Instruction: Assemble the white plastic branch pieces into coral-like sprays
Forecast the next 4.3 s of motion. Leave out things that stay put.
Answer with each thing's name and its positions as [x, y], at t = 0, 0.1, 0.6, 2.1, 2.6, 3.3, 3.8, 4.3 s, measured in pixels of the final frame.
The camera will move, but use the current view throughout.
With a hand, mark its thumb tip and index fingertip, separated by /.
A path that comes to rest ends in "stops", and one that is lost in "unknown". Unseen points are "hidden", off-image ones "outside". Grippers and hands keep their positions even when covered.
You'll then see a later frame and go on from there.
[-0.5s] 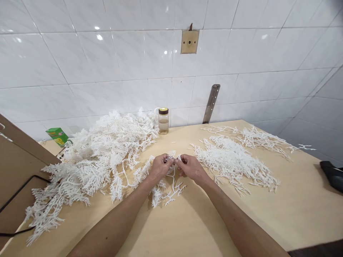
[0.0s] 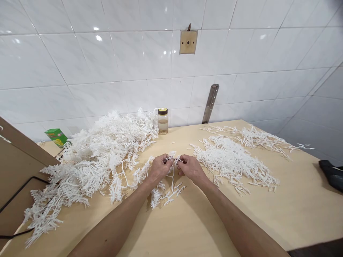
right hand: [179, 165]/[179, 165] [177, 165]/[177, 164] [176, 163]/[177, 163] [177, 158]/[178, 162] [177, 159]/[177, 162] [185, 159]/[182, 161] [180, 158]/[181, 163] [180, 162]/[178, 166]

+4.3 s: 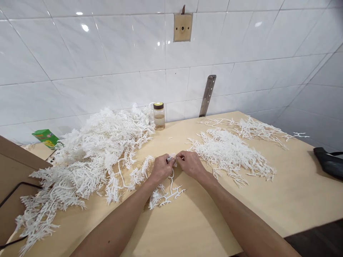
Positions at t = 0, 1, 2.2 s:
right hand: [178, 158]/[176, 161] [175, 159]/[176, 161] [182, 152]/[182, 156]

